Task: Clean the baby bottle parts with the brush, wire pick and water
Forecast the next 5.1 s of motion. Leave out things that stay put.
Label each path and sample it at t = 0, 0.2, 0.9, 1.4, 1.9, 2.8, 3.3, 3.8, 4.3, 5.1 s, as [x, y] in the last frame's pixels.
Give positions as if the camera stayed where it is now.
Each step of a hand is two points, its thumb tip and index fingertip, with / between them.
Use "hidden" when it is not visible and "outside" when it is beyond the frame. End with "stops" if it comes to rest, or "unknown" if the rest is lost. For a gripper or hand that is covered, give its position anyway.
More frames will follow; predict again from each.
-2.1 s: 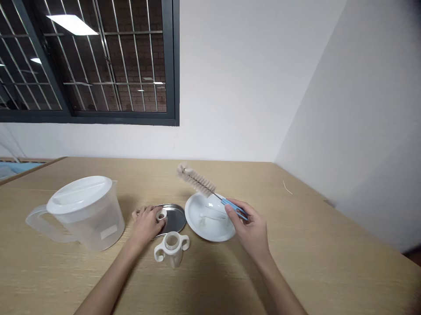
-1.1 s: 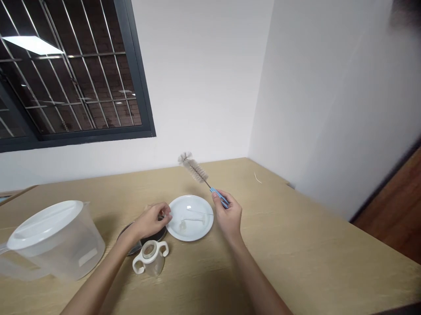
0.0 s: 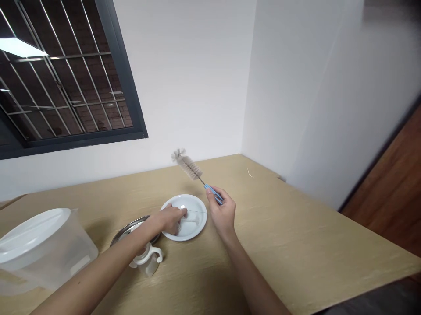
bottle brush with blue handle: [199, 178] [200, 178] [183, 189] [161, 212] [159, 215] [163, 212] [164, 211] [163, 211] [164, 211] [159, 217]
clear silicone bottle nipple: hidden hidden [131, 213] [131, 221] stops
left hand: [175, 230]/[187, 220] [175, 228]/[184, 213] [132, 214]/[131, 208] [135, 223]/[123, 210] [133, 225]/[118, 210] [131, 224]/[117, 210] [131, 224]/[117, 210] [130, 223]/[116, 210] [131, 224]/[118, 210] [132, 224]/[119, 210]
right hand: [208, 189]/[208, 188] [209, 189]/[209, 187] [193, 198]/[194, 196] [174, 218]/[174, 214] [173, 221]/[174, 216] [176, 217]/[176, 213] [176, 216]/[177, 212] [174, 216]/[176, 212] [176, 216]/[177, 212] [172, 220]/[172, 216]

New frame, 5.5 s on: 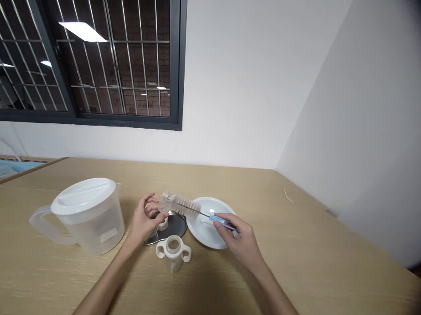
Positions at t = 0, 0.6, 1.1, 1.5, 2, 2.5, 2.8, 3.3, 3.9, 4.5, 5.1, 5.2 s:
left hand: [166, 213]/[154, 196] [166, 214]/[155, 196] [165, 212]/[158, 197] [163, 211]/[160, 199] [167, 212]/[159, 199] [166, 213]/[157, 198] [166, 213]/[158, 198] [167, 214]/[158, 199] [167, 214]/[158, 198] [168, 213]/[162, 201] stops

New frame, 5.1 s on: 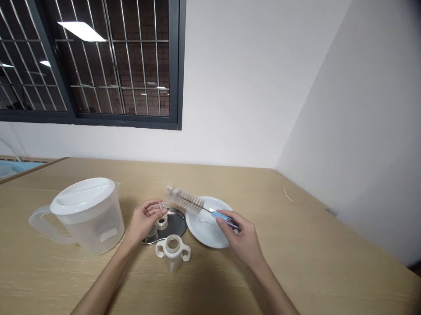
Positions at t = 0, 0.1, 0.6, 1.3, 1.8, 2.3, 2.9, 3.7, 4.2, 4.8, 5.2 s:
bottle brush with blue handle: [203, 207] [202, 207] [202, 208] [203, 206] [203, 207] [204, 206] [202, 207] [201, 207] [202, 206] [205, 206] [218, 198]
left hand: [166, 211]/[162, 202] [164, 208]/[162, 202] [161, 205]/[162, 203] [160, 205]/[161, 202] [159, 204]/[159, 201] [156, 202]/[160, 203] stops
right hand: [218, 219]/[217, 213] [218, 219]/[216, 214] [218, 219]/[216, 214] [218, 218]/[216, 213] [218, 218]/[215, 213] [219, 217]/[216, 213] [217, 218]/[215, 213] [217, 219]/[215, 213] [218, 218]/[216, 213] [219, 217]/[217, 213] [228, 209]/[228, 207]

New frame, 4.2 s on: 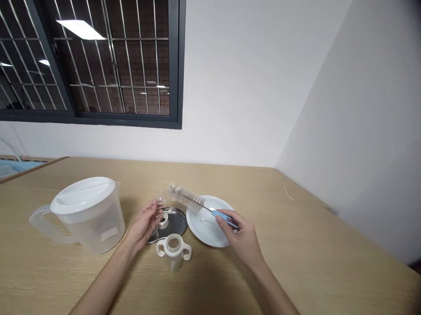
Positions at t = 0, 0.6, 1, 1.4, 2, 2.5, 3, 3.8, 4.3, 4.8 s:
bottle brush with blue handle: [203, 206] [205, 205] [218, 197] [216, 198] [215, 197] [203, 206] [200, 208] [204, 206] [204, 206] [201, 209]
clear silicone bottle nipple: [160, 199] [160, 200] [160, 199] [160, 199] [158, 198] [160, 200] [161, 199] [163, 203] [164, 205] [165, 206]
left hand: [157, 201]/[161, 203] [157, 201]/[160, 202] [156, 201]/[159, 201] [157, 201]/[162, 201] [156, 200]/[159, 200] [157, 200]/[161, 203] [157, 200]/[163, 203] [162, 204]/[161, 205] [165, 208]/[159, 201] [167, 210]/[158, 199]
right hand: [218, 217]/[216, 212] [220, 216]/[218, 212] [228, 208]/[228, 207] [227, 209]/[226, 208] [226, 210]/[226, 208] [218, 218]/[216, 213] stops

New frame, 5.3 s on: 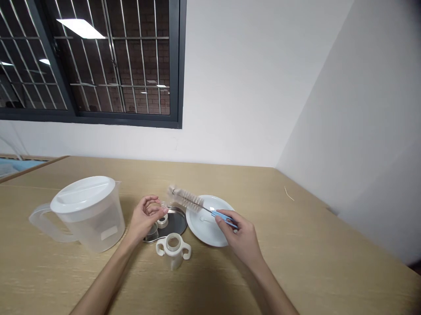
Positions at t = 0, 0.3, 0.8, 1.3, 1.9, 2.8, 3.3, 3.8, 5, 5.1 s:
bottle brush with blue handle: [203, 207] [212, 201] [217, 198] [217, 198] [217, 197] [226, 202] [244, 201] [239, 218] [239, 222] [239, 222]
clear silicone bottle nipple: [165, 207] [166, 207] [171, 218] [171, 224] [169, 226] [167, 229] stops
left hand: [166, 209]/[157, 198] [167, 211]/[159, 200] [171, 223]/[172, 211] [173, 230]/[175, 218] [173, 223]/[174, 218] [163, 208]/[164, 213] [164, 210]/[164, 219] [163, 210]/[161, 213] [159, 207]/[162, 210] [160, 207]/[161, 214]
right hand: [218, 217]/[217, 213] [224, 211]/[224, 209] [228, 208]/[228, 207] [228, 209]/[228, 207] [228, 209]/[228, 207] [244, 206]/[240, 211] [251, 208]/[254, 212] [245, 229]/[251, 235] [236, 225]/[252, 237] [237, 224]/[251, 236]

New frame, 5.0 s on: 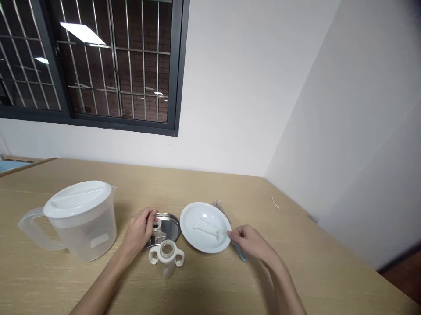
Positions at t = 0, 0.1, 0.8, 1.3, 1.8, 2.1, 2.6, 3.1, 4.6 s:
bottle straw with round disc top: [207, 231] [207, 231] [207, 231] [207, 231] [212, 225] [208, 218] [184, 197] [152, 199] [152, 210]
left hand: [154, 214]/[157, 216] [155, 214]/[156, 220] [188, 208]/[187, 214] [214, 238]/[218, 220] [220, 241]/[226, 226] [221, 230]/[223, 216] [193, 193]/[187, 182] [160, 194]/[151, 185] [156, 205]/[145, 197]
right hand: [228, 231]/[242, 243] [229, 231]/[241, 242] [248, 210]/[247, 221] [251, 209]/[247, 218] [253, 208]/[247, 217] [253, 209]/[248, 217] [250, 208]/[244, 216] stops

